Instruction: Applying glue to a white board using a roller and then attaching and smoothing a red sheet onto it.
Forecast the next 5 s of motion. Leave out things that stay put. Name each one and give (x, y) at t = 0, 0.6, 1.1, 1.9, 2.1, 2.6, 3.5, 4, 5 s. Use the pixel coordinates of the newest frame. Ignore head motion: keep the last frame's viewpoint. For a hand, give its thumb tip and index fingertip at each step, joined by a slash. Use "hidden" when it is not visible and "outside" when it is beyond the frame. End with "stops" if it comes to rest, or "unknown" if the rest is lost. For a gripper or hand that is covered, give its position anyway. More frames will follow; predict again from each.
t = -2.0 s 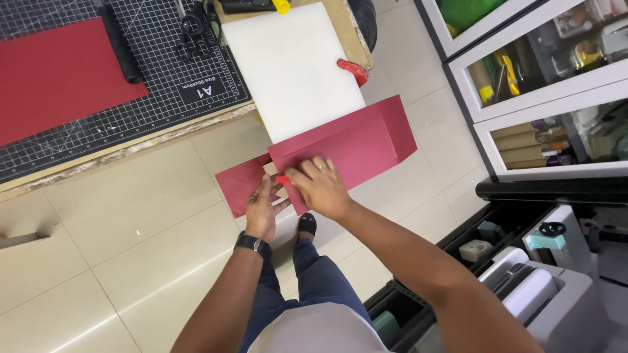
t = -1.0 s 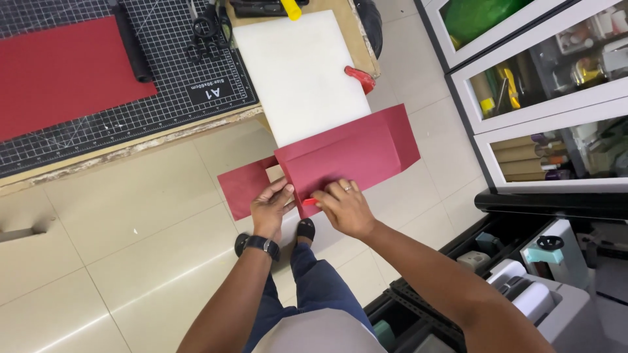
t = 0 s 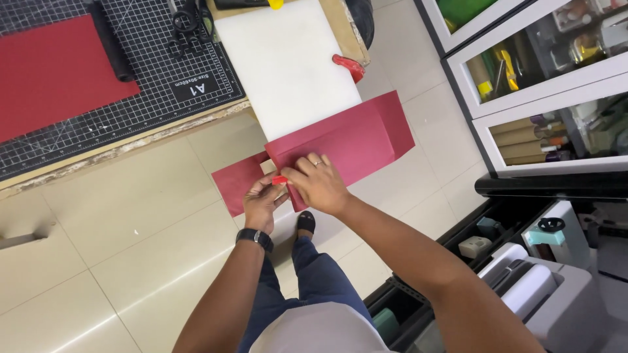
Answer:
small red squeegee: (281, 180) (296, 201) (292, 170) (311, 184) (295, 202) (366, 170) (360, 166) (311, 196) (388, 151)
left hand: (286, 179)/(278, 172) (285, 177)/(278, 171) (285, 178)/(278, 171) (285, 179)/(278, 172) (285, 179)/(277, 171) (321, 193)/(325, 168) (318, 192)/(320, 166) (312, 186)/(313, 164) (318, 195)/(314, 167)
right hand: (289, 180)/(285, 174) (305, 199)/(300, 194) (296, 177)/(296, 162) (311, 191)/(315, 184) (299, 212)/(299, 202) (363, 179)/(374, 167) (362, 178)/(369, 164) (312, 205)/(314, 191) (387, 164)/(396, 152)

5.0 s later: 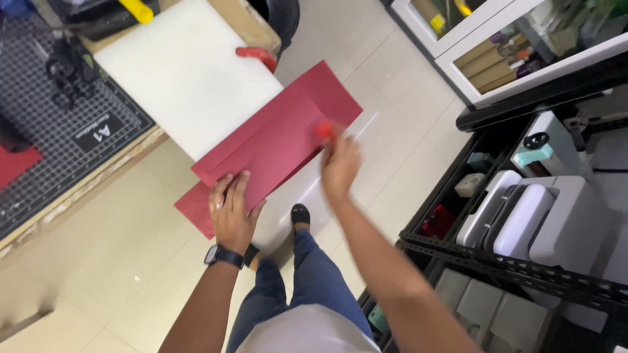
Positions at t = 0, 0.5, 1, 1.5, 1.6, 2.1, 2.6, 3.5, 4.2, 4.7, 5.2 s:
small red squeegee: (325, 131) (278, 177) (252, 202) (245, 150) (299, 110) (305, 102) (270, 122) (265, 129) (254, 142) (234, 148) (258, 186)
box covered with red sheet: (273, 142) (275, 142) (275, 143) (278, 136) (268, 147) (271, 149) (273, 148) (275, 148) (267, 156) (257, 162) (264, 147)
left hand: (266, 199)/(247, 174) (267, 199)/(250, 173) (263, 198)/(248, 174) (262, 202)/(232, 171) (264, 204)/(232, 170) (271, 206)/(238, 168) (293, 174)/(260, 141) (293, 177)/(255, 142) (286, 188)/(243, 150) (268, 194)/(190, 189) (218, 193)/(215, 186)
right hand: (329, 145)/(333, 129) (291, 187)/(283, 180) (263, 211)/(255, 197) (257, 161)/(250, 144) (304, 120)/(308, 104) (309, 111)/(310, 94) (276, 121)/(271, 114) (274, 126)/(268, 121) (266, 137)/(256, 134) (244, 145)/(236, 139) (270, 180)/(261, 183)

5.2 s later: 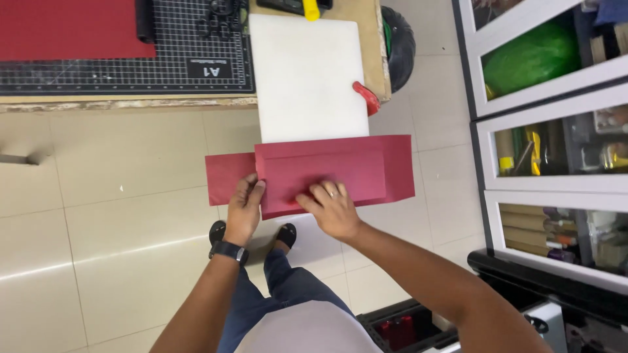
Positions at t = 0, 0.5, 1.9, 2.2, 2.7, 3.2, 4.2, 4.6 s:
small red squeegee: (296, 200) (272, 192) (290, 201) (272, 152) (285, 154) (285, 159) (313, 169) (283, 189)
box covered with red sheet: (324, 173) (327, 177) (325, 174) (326, 180) (326, 179) (331, 181) (307, 178) (314, 172)
left hand: (262, 183)/(262, 174) (256, 181)/(262, 174) (262, 181)/(265, 176) (278, 184)/(266, 178) (277, 184)/(268, 179) (255, 186)/(259, 180) (248, 216)/(246, 172) (246, 216)/(245, 170)
right hand: (309, 203)/(300, 199) (287, 192)/(276, 185) (300, 204)/(296, 196) (279, 155)/(276, 145) (292, 158)/(288, 148) (289, 169)/(288, 148) (319, 191)/(318, 187) (297, 204)/(298, 190)

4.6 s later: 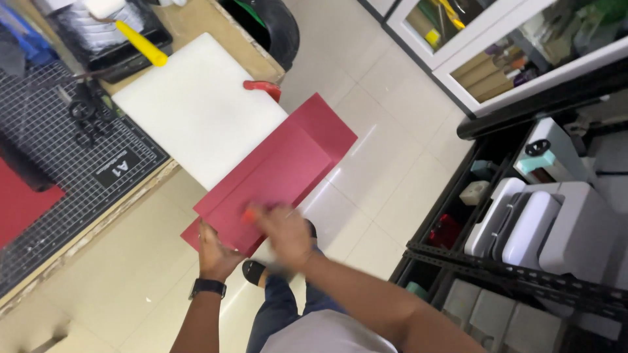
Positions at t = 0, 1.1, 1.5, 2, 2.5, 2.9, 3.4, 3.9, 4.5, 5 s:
small red squeegee: (251, 215) (338, 138) (317, 141) (291, 129) (282, 138) (274, 147) (236, 180) (287, 133) (237, 182) (296, 145)
left hand: (245, 254)/(215, 220) (304, 176)/(315, 156) (313, 139)/(310, 138) (311, 177)/(297, 151) (302, 199)/(293, 179) (300, 198)/(290, 178) (299, 199)/(289, 183) (301, 200)/(290, 180) (300, 204)/(290, 187) (282, 225)/(268, 203)
right hand: (271, 217)/(264, 206) (339, 146)/(338, 133) (324, 141)/(322, 139) (298, 129)/(293, 125) (288, 137)/(282, 132) (281, 147)/(276, 142) (247, 180)/(237, 174) (295, 134)/(288, 127) (248, 182)/(238, 176) (301, 152)/(299, 129)

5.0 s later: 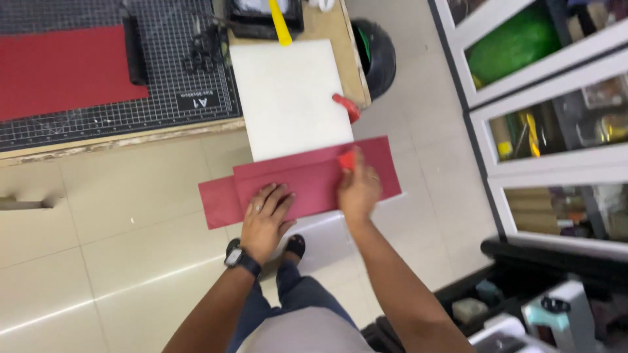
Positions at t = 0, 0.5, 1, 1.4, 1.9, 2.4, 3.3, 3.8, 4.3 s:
small red squeegee: (347, 161) (291, 167) (311, 162) (307, 164) (359, 156) (343, 161) (279, 203) (378, 197) (358, 161)
left hand: (294, 221)/(294, 196) (287, 217)/(286, 192) (288, 218)/(285, 196) (288, 219)/(284, 197) (289, 219)/(284, 193) (288, 219)/(282, 191) (285, 219)/(285, 185) (340, 184)/(355, 178) (355, 155)/(354, 155)
right hand: (348, 169)/(357, 149) (292, 179)/(296, 154) (313, 172)/(318, 151) (308, 176)/(316, 156) (355, 167)/(370, 148) (340, 173)/(354, 155) (283, 222)/(282, 199) (372, 204)/(387, 188) (362, 165)/(362, 158)

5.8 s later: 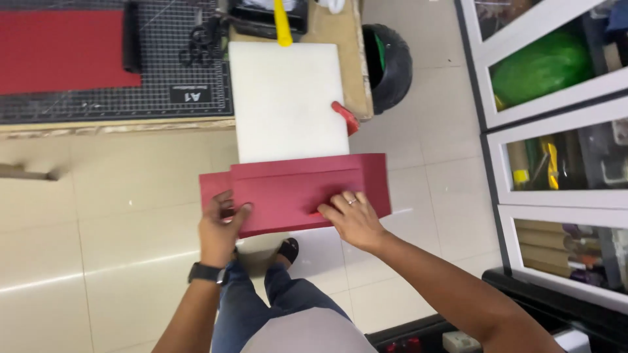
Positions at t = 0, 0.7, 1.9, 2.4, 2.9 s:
small red squeegee: (317, 211) (273, 185) (245, 233) (312, 215) (342, 215)
left hand: (249, 206)/(229, 192) (242, 204)/(235, 195) (224, 213)/(230, 194) stops
right hand: (327, 216)/(323, 209) (282, 191)/(281, 181) (257, 234)/(251, 228) (312, 223)/(324, 216) (345, 226)/(354, 220)

